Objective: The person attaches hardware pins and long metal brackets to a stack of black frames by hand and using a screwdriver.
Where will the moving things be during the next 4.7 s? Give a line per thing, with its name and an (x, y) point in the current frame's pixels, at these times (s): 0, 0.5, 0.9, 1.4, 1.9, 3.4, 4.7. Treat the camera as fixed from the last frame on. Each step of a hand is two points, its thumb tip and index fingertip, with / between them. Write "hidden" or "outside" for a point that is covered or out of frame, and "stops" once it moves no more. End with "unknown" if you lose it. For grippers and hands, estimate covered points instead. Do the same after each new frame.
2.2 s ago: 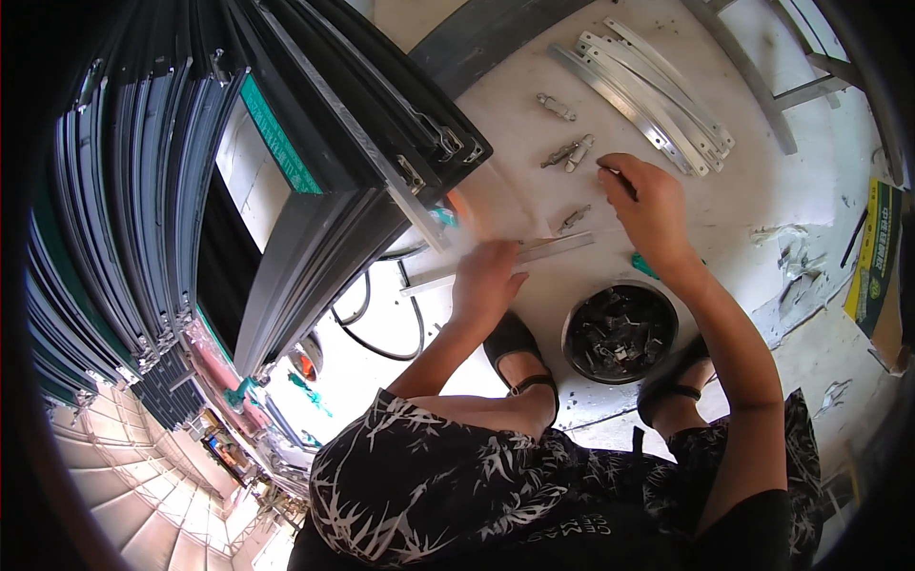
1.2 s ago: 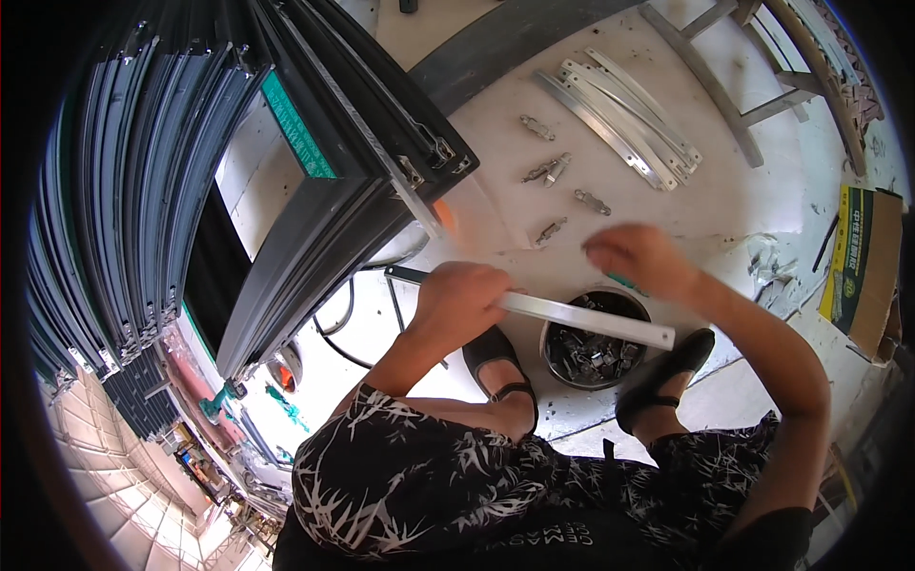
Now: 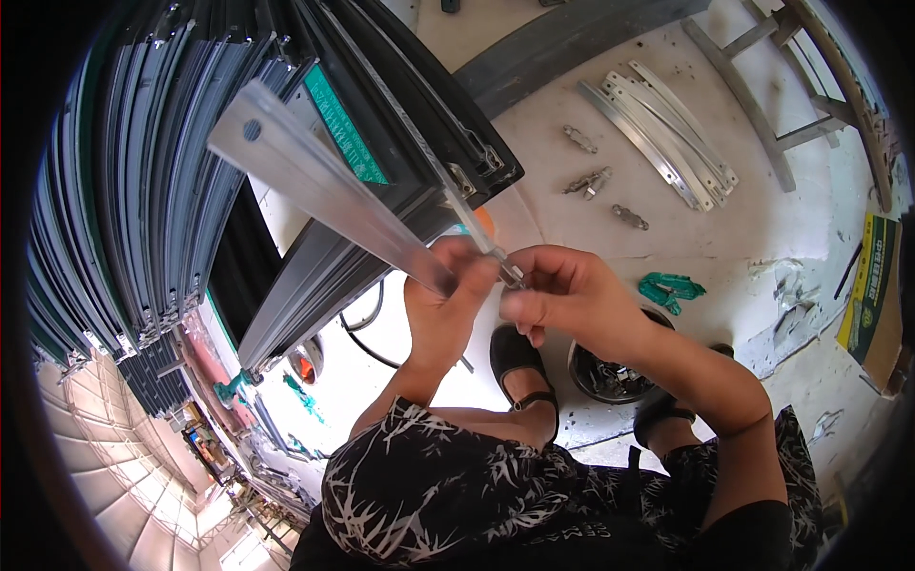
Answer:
flat silver metal bracket: (357, 211) (326, 221) (326, 272) (300, 233) (305, 226) (555, 320) (550, 322)
long thin metal bar: (409, 126) (417, 126) (411, 118) (386, 85) (380, 92) (372, 72) (372, 72)
small metal latch pin: (513, 274) (524, 273) (513, 267) (468, 210) (460, 199) hidden hidden
left hand: (487, 263)/(481, 252) (481, 269)/(472, 267) (478, 257)/(466, 252) (438, 239)/(432, 237) (412, 255)/(413, 248) (408, 204)/(449, 169) (419, 201)/(452, 182)
right hand: (516, 287)/(503, 282) (538, 260)/(524, 319) (530, 251)/(541, 317) (486, 196)/(482, 258) (488, 193)/(477, 254) (546, 311)/(534, 320) (542, 277)/(514, 311)

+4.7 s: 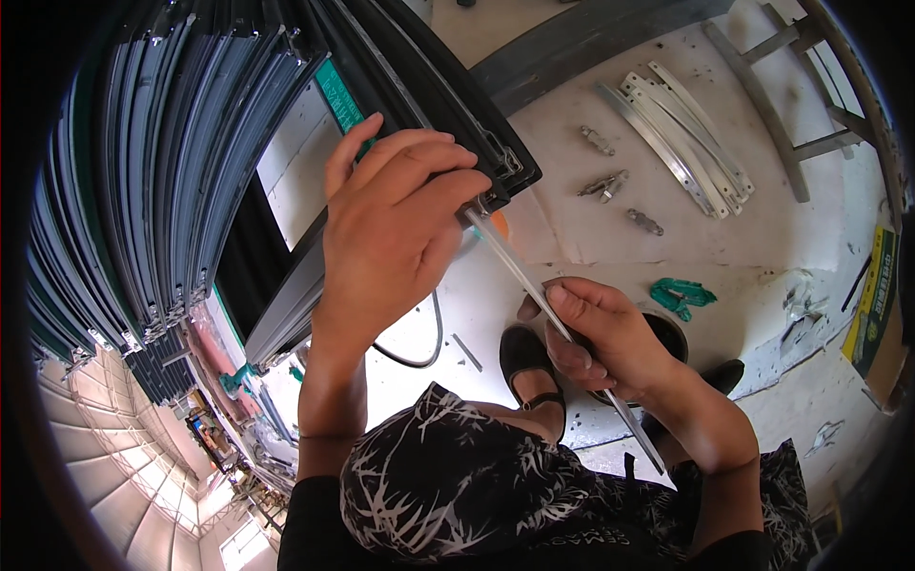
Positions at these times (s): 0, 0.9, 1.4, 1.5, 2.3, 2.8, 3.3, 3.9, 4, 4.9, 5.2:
flat silver metal bracket: (565, 331) (537, 327) (532, 300) (519, 289) (478, 187) (467, 194) (456, 174) (442, 162) (444, 160) (443, 157) (443, 150)
long thin metal bar: (386, 69) (386, 69) (375, 43) (369, 46) hidden hidden hidden hidden hidden hidden hidden
small metal clip: hidden hidden hidden hidden hidden hidden hidden (610, 329) (601, 285) (492, 237) (488, 233)
left hand: (435, 207)/(470, 188) (425, 201)/(462, 174) (430, 196)/(460, 145) (425, 198)/(447, 136) (437, 191)/(444, 132) (500, 269)/(483, 185) (476, 224)/(480, 184) (472, 239)/(477, 194) (458, 237)/(473, 196) (447, 215)/(467, 189) (434, 228)/(461, 167)
right hand: (559, 286)/(529, 319) (541, 285)/(510, 321) (503, 205)/(477, 244) (530, 236)/(506, 276) (530, 253)/(528, 297) (657, 354)/(651, 346) (649, 371)/(640, 360) (622, 348)/(626, 336) (604, 319)/(609, 311) (518, 266)/(510, 222) (513, 285)/(505, 223)

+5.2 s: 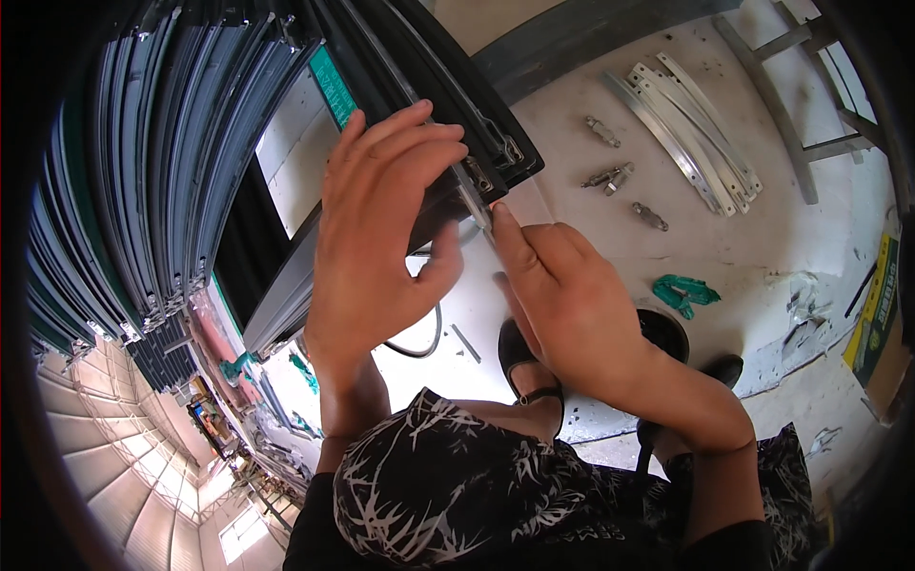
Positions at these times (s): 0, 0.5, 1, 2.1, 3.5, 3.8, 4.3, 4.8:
flat silver metal bracket: (440, 140) (419, 115) (397, 79) hidden hidden hidden hidden hidden
small metal clip: (486, 226) (465, 180) hidden hidden hidden hidden hidden hidden
left hand: (430, 219)/(457, 157) (434, 228)/(449, 154) (435, 220)/(449, 153) (441, 135)/(444, 113) (684, 311)/(653, 256) (564, 525)/(550, 494) (410, 564)/(435, 515) (396, 512)/(420, 473)
right hand: (511, 279)/(503, 216) (509, 233)/(486, 186) (491, 187)/(481, 153) (709, 364)/(713, 356) (700, 361)/(704, 352) (697, 338)/(701, 328) (690, 275)/(693, 268) (676, 174)/(684, 173)

